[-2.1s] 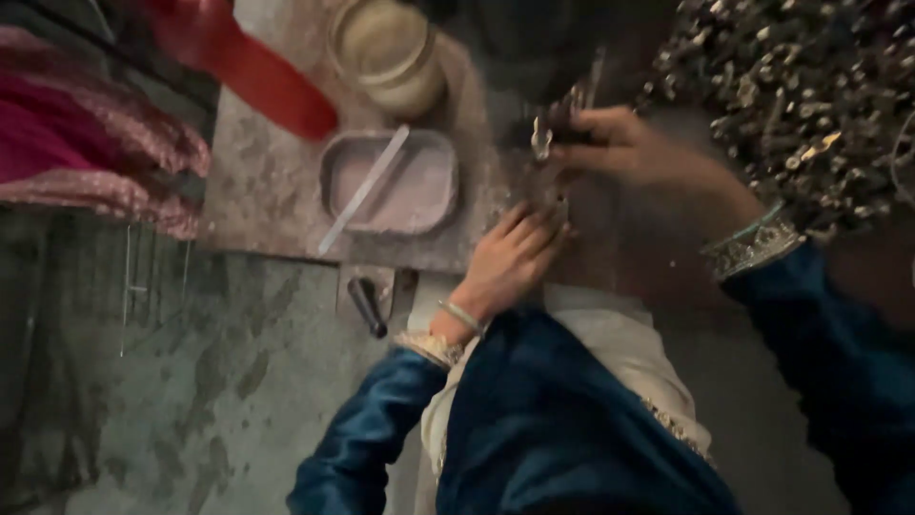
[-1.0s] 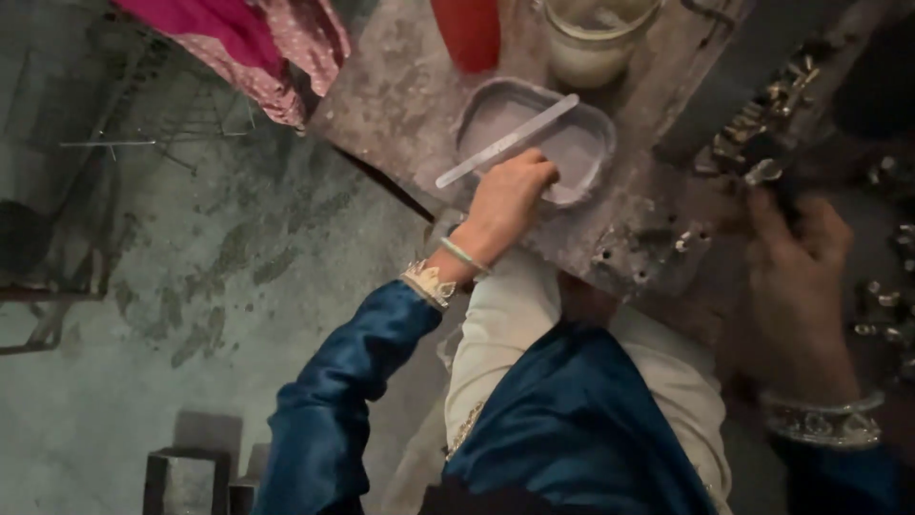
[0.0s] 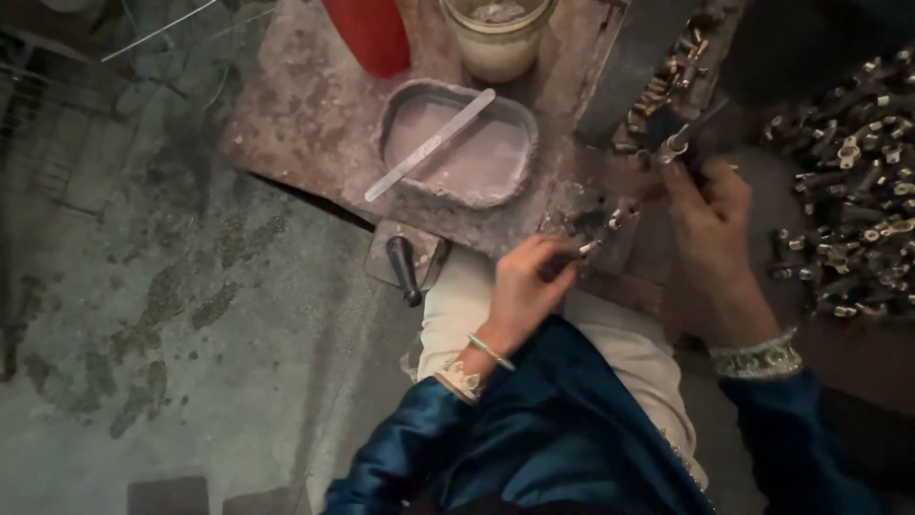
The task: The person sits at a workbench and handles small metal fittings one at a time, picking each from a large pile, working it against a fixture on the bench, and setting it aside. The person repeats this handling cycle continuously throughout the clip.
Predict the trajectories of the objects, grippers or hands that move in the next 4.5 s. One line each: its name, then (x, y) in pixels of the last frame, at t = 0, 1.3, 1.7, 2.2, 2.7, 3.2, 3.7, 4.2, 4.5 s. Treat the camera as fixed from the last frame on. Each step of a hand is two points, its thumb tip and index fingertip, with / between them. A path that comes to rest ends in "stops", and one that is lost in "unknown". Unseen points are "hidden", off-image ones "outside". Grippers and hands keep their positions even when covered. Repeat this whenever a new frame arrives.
dark handheld clamp tool: (693, 170) (677, 164) (686, 172) (633, 215) (639, 209) (680, 161) (661, 158) (662, 139) (677, 139)
small metal fitting: (673, 146) (659, 142) (636, 170) (610, 200) hidden hidden hidden hidden hidden
small metal fitting: (618, 217) (618, 217) (618, 217) (636, 189) (654, 161) (671, 133) (649, 134) (643, 127) (654, 137)
small metal fitting: hidden hidden hidden hidden hidden hidden hidden (666, 286) (702, 268)
left hand: (574, 264)/(575, 250) (554, 250)/(546, 225) (622, 186)/(610, 121) (602, 215)/(605, 187) (605, 212)/(600, 183) (630, 150)/(615, 110) (761, 178)/(818, 138) (665, 257)/(672, 240) (657, 271)/(680, 243)
right hand: (670, 168)/(678, 193) (654, 172)/(648, 164) (660, 173)/(651, 154) (630, 237)/(624, 224) (639, 231)/(647, 203) (659, 163)/(650, 150) (637, 165)/(623, 160) (648, 153)/(632, 147) (664, 157)/(640, 139)

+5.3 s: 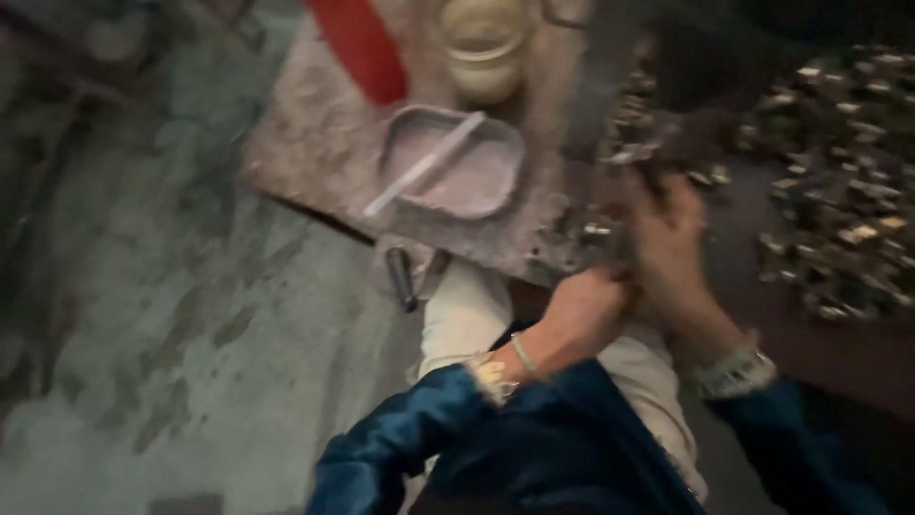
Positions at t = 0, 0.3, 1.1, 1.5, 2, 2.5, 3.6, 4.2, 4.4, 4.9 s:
dark handheld clamp tool: (652, 180) (656, 190) (647, 189) (647, 194) (647, 191) (638, 190) (645, 211) (608, 251) (603, 246) (634, 200)
small metal fitting: (633, 153) (634, 165) (625, 169) (625, 172) (627, 168) (615, 169) hidden (551, 216) hidden hidden
small metal fitting: (598, 229) (598, 229) (598, 229) (598, 229) (598, 229) (598, 229) (598, 229) (603, 207) (605, 200) (610, 180)
tiny metal pin: hidden hidden (509, 227) (553, 257) (556, 253) hidden hidden hidden hidden hidden
left hand: (613, 302)/(621, 286) (462, 214)/(470, 204) (489, 234)/(497, 226) (548, 275)/(542, 262) (556, 275)/(549, 264) (567, 283)/(565, 265) (583, 209)/(576, 182) (536, 218)/(532, 199) (515, 166)/(504, 136) (598, 200)/(581, 161)
right hand: (629, 181)/(623, 175) (634, 190)/(638, 194) (625, 191)/(629, 196) (624, 192)/(634, 208) (623, 190)/(622, 191) (612, 185)/(603, 179) (623, 208)/(618, 197) (605, 291)/(607, 272) (611, 278)/(602, 257) (612, 205)/(607, 190)

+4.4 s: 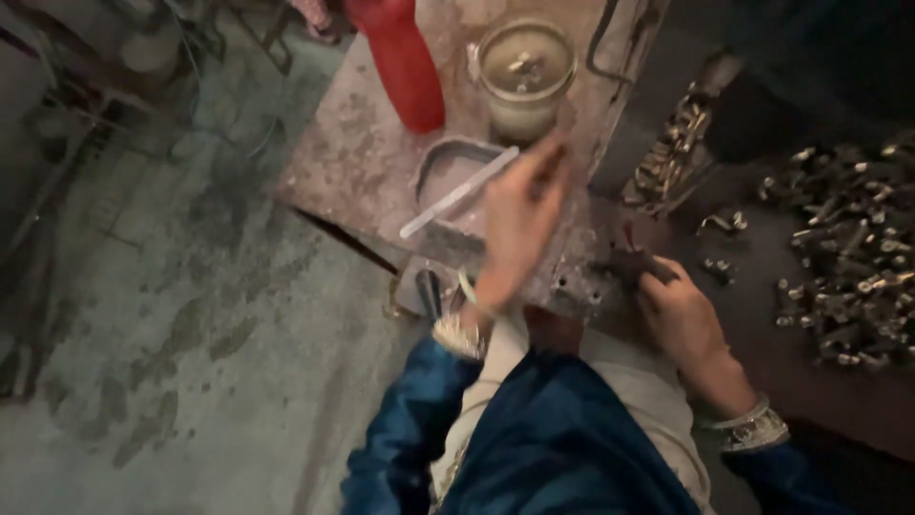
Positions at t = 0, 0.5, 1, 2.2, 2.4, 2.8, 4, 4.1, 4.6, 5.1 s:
dark handheld clamp tool: (640, 266) (679, 224) (669, 221) (669, 195) (658, 191) (708, 200) (718, 227) (712, 234) (703, 231) (699, 233)
small metal fitting: (649, 228) (663, 202) (653, 193) (653, 175) (643, 168) (690, 176) (700, 201) (695, 210) (688, 205) (683, 210)
small metal fitting: hidden hidden hidden (644, 238) (628, 267) stops
tiny metal pin: hidden hidden hidden hidden hidden hidden hidden hidden (582, 282) (603, 287)
left hand: (574, 180)/(565, 151) (656, 220)/(642, 181) (690, 299)/(684, 265) (607, 285)/(620, 254) (654, 286)/(670, 263) (691, 302)/(710, 282) (503, 229)/(501, 229) (498, 225)/(502, 226) (564, 290)/(564, 280) (597, 306)/(596, 291)
right hand: (646, 299)/(639, 277) (657, 227)/(652, 212) (653, 213)/(647, 205) (651, 195)/(640, 181) (643, 189)/(635, 176) (680, 193)/(668, 181) (701, 231)/(723, 224) (693, 232)/(713, 229) (686, 228)/(697, 245) (684, 224)/(692, 233)

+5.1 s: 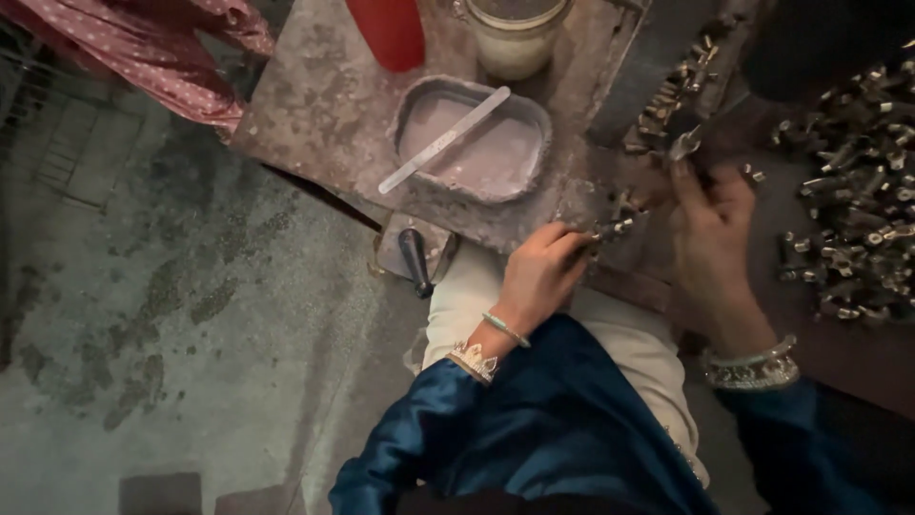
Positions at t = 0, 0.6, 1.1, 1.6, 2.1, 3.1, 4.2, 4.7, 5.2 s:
dark handheld clamp tool: (702, 170) (706, 162) (709, 164) (680, 182) (657, 196) (677, 173) (686, 126) (702, 129) (718, 170)
small metal fitting: (685, 145) (684, 135) (686, 134) (658, 154) (632, 173) hidden hidden hidden hidden
small metal fitting: (622, 225) (622, 225) (622, 225) hidden hidden (672, 140) (661, 126) (677, 126) (702, 141)
small metal fitting: hidden hidden hidden hidden hidden hidden (726, 247) (675, 239) (628, 231)
left hand: (587, 257)/(586, 241) (611, 196)/(627, 181) (570, 235)/(592, 216) (657, 179)/(639, 113) (609, 194)/(617, 166) (650, 156)/(658, 121) (669, 269)/(702, 234) (612, 235)/(629, 208) (675, 339)/(699, 313)
right hand: (686, 160)/(693, 171) (683, 154)/(680, 148) (684, 156)/(677, 156) (674, 175)/(669, 166) (643, 212)/(640, 193) (663, 169)/(657, 155) (671, 149)/(646, 133) (681, 153)/(656, 134) (688, 164)/(691, 155)

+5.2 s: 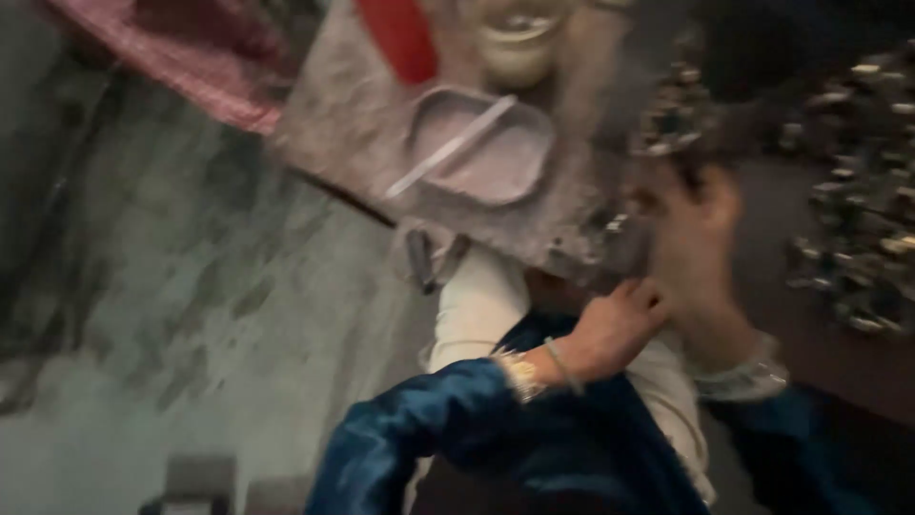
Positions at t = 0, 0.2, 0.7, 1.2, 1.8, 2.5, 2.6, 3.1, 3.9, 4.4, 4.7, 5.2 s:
dark handheld clamp tool: (685, 172) (678, 181) (702, 183) (684, 184) (682, 173) (673, 173) (663, 191) (629, 226) (620, 224) (641, 214) (659, 189) (661, 166)
small metal fitting: (663, 145) (658, 156) (682, 161) (664, 158) (663, 148) (656, 146) (645, 168) (604, 219) hidden hidden hidden hidden
small metal fitting: (615, 223) (615, 223) (615, 223) (615, 223) (615, 223) (615, 223) (615, 223) (615, 223) (586, 222) (615, 190) (641, 158) (676, 129)
left hand: (659, 337)/(682, 311) (512, 257)/(519, 229) (480, 192)/(477, 197) (514, 219)/(519, 212) (577, 261)/(575, 246) (558, 219)/(553, 198) (556, 225)/(549, 198) (566, 224)/(584, 199) (590, 230)/(583, 208) (615, 203)/(601, 179) (621, 172)/(603, 139) (740, 261)/(792, 239)
right hand: (655, 167)/(659, 159) (663, 180)/(671, 183) (684, 191)/(689, 204) (664, 171)/(670, 177) (667, 176)/(692, 174) (653, 182)/(659, 179) (649, 186)/(643, 185) (623, 225)/(615, 210) (618, 239)/(626, 219) (629, 214)/(627, 192) (641, 184)/(639, 167) (631, 166)/(621, 157)

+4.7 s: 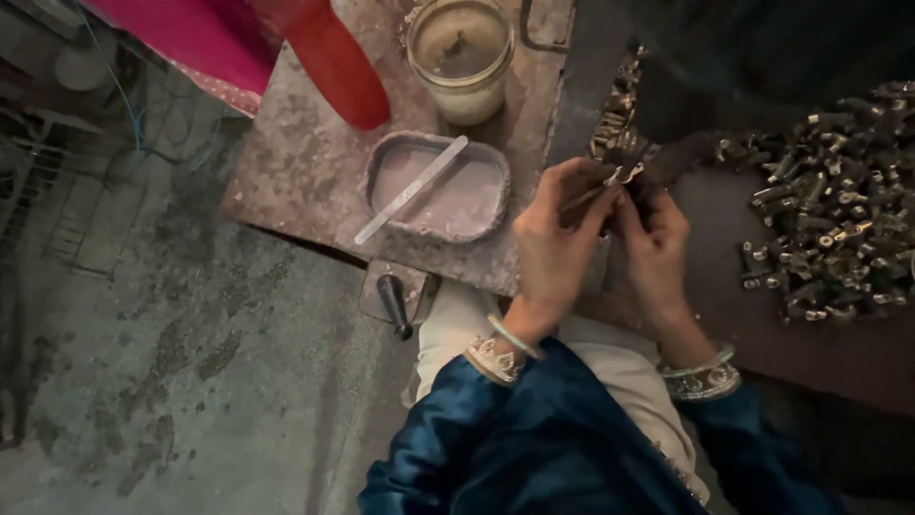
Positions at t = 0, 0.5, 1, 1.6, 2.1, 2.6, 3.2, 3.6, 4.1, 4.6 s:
dark handheld clamp tool: (640, 200) (640, 179) (642, 147) (646, 153) (645, 190) (656, 200) (672, 194) (657, 195) stops
small metal fitting: (623, 176) (657, 145) (646, 143) (645, 150) (637, 168) (627, 181) (641, 174) (628, 176) stops
small metal fitting: hidden hidden (618, 310) (606, 276) (594, 244) stops
tiny metal pin: hidden hidden hidden (637, 248) hidden hidden (525, 230) (580, 266) hidden hidden
left hand: (605, 189)/(584, 159) (723, 262)/(769, 238) (618, 319)/(622, 309) (584, 272)/(607, 234) (618, 316)/(625, 299) (467, 224)/(473, 217) (511, 240)/(514, 230) (577, 288)/(574, 272) (583, 264)/(589, 222) (574, 254)/(569, 233)
right hand: (623, 197)/(619, 181) (612, 182)/(602, 173) (621, 168)/(600, 158) (634, 174)/(614, 164) (626, 188)/(618, 182) (645, 197)/(658, 214) (664, 191)/(687, 189) (636, 195)/(646, 201) (629, 192)/(626, 189) (626, 196)/(619, 190)

